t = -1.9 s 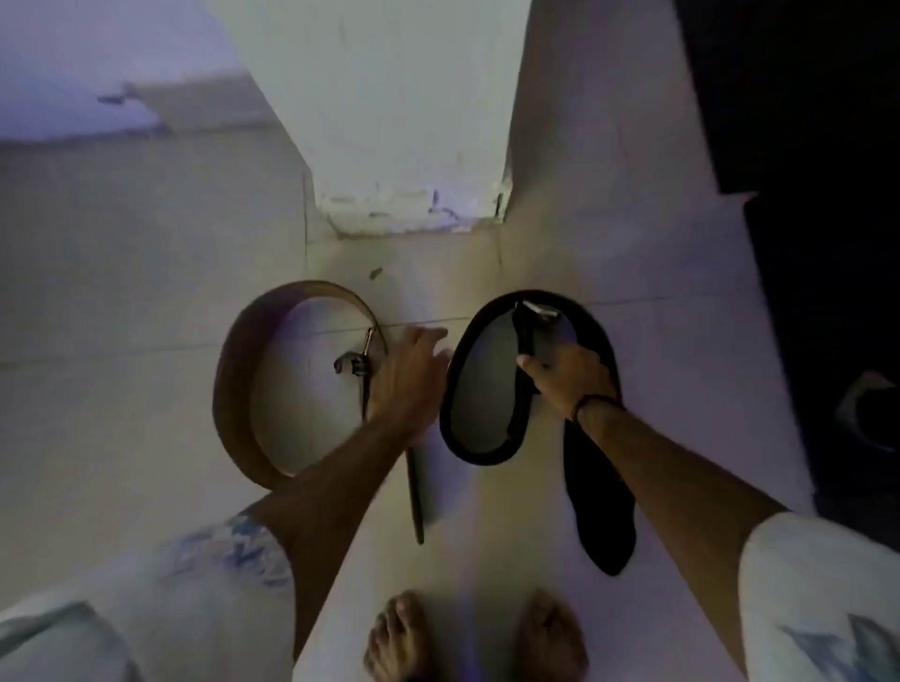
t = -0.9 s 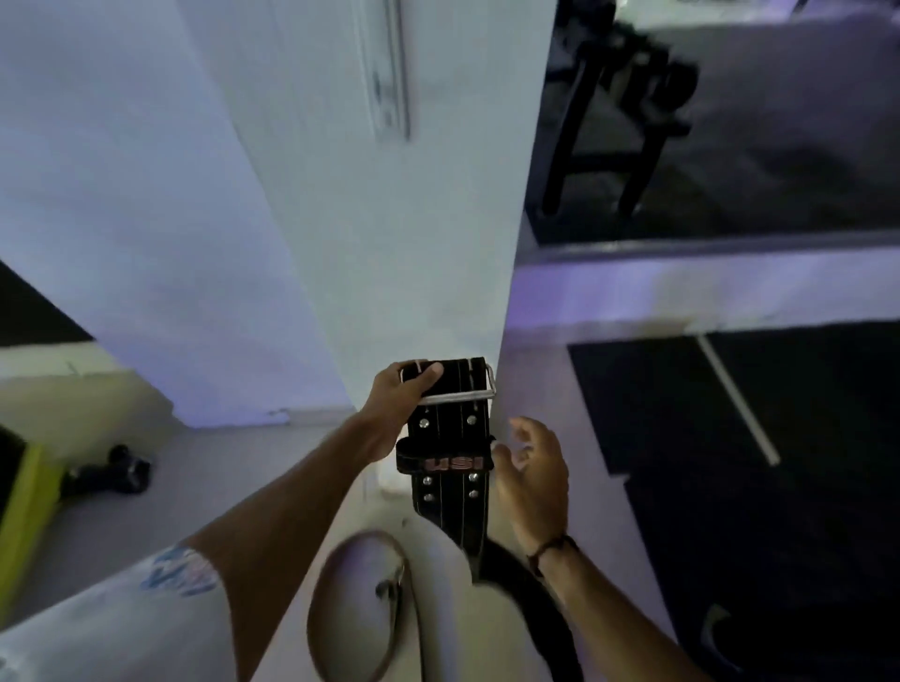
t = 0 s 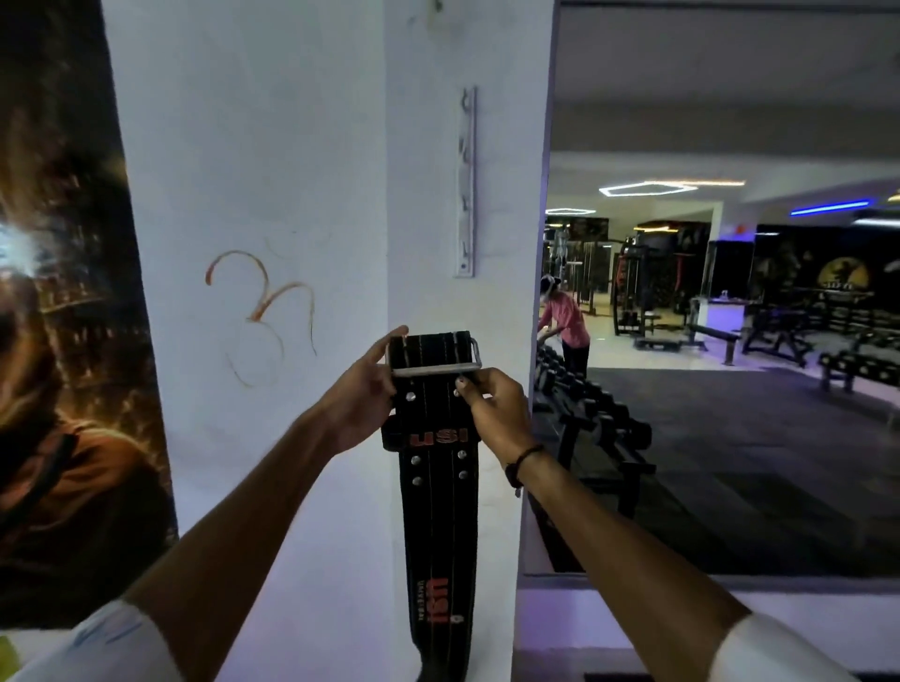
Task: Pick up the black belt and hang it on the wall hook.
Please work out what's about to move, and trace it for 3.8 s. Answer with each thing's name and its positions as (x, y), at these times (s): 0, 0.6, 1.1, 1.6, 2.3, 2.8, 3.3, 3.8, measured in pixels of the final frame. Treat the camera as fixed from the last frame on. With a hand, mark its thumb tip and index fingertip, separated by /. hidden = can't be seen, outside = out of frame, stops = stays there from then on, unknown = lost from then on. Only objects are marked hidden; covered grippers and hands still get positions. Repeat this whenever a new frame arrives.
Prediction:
black USI weightlifting belt: (440, 562) (456, 526) (427, 499) (461, 481) (453, 475) (433, 472) (462, 444) (467, 447)
left hand: (397, 395)/(418, 342) (425, 249)/(433, 258) (450, 211)/(447, 219) (453, 212)/(456, 221) (444, 222)/(447, 229) (445, 246)/(449, 250) (448, 360)/(456, 380) (446, 312)/(457, 325)
right hand: (457, 380)/(460, 389) (476, 293)/(472, 303) (471, 389)/(463, 392) (489, 272)/(477, 299) (457, 428)/(468, 438) (476, 293)/(468, 302) (502, 228)/(486, 244) (511, 234)/(494, 250)

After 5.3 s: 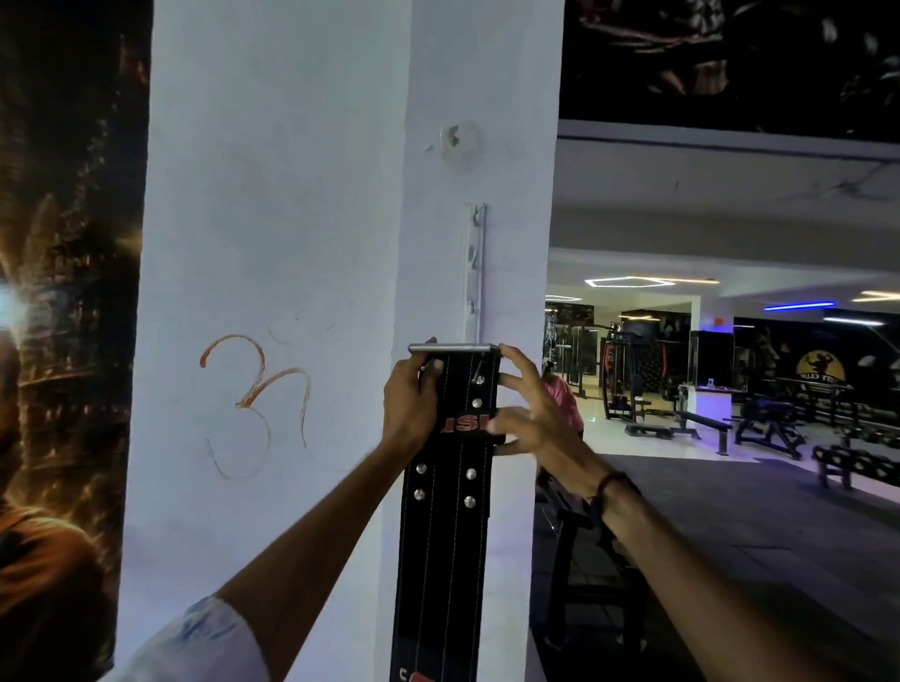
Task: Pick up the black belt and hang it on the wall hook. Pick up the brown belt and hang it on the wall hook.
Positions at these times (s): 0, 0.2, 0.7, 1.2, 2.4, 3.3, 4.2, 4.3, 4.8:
black USI weightlifting belt: (443, 591) (448, 564) (453, 510) (473, 505) (494, 562) stops
left hand: (433, 363)/(438, 343) (448, 354)/(453, 343) (447, 354)/(451, 356) (448, 365)/(448, 379) (437, 513)/(417, 482) outside outside outside (419, 538)/(422, 519)
right hand: (485, 422)/(496, 348) (506, 385)/(504, 369) (491, 354)/(487, 366) (491, 363)/(480, 374) (463, 505)/(474, 473) outside outside outside (451, 537)/(450, 549)

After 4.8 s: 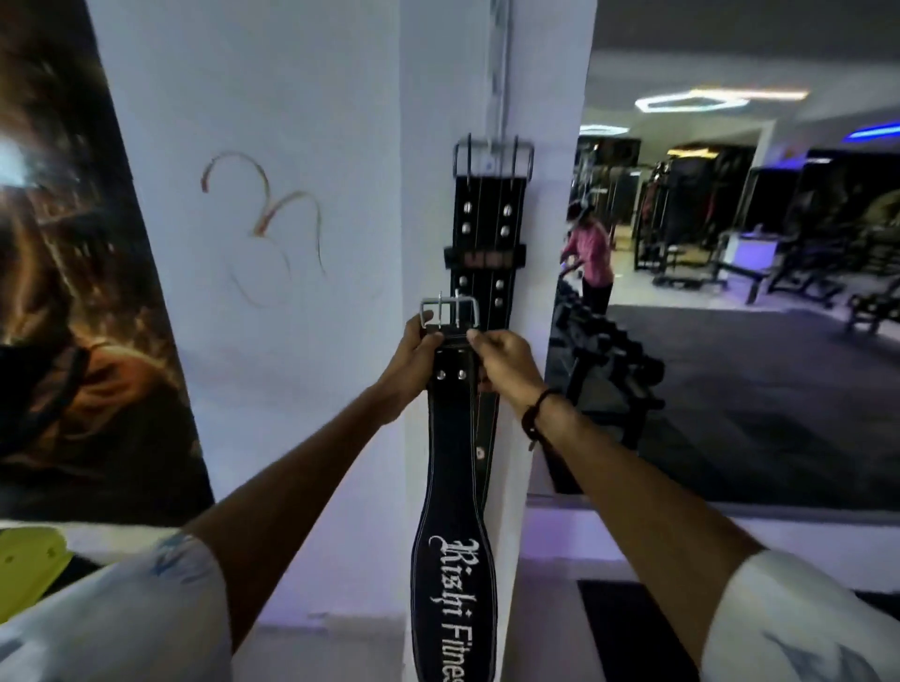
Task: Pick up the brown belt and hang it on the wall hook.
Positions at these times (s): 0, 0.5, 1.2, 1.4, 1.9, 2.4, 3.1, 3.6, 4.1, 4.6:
brown Rishi Fitness leather belt with dark face: (454, 591) (436, 506) (451, 505) (457, 518) (463, 447) (474, 428) (482, 426) (465, 340) (463, 355) (466, 356)
left hand: (435, 333)/(438, 318) (454, 205)/(455, 171) (451, 183)/(449, 153) (460, 205)/(455, 169) (449, 240)/(454, 249) (465, 257)/(450, 229) (473, 179)/(480, 126) (470, 118)/(483, 69) (479, 132)/(485, 104) (489, 90)/(479, 107)
right hand: (468, 332)/(467, 345) (459, 413)/(485, 439) (473, 337)/(480, 352) (489, 246)/(492, 255) (500, 153)/(494, 167) (513, 151)/(508, 170) (508, 169)/(547, 103) (502, 67)/(505, 62) (504, 93)/(506, 103) (495, 89)/(505, 113)

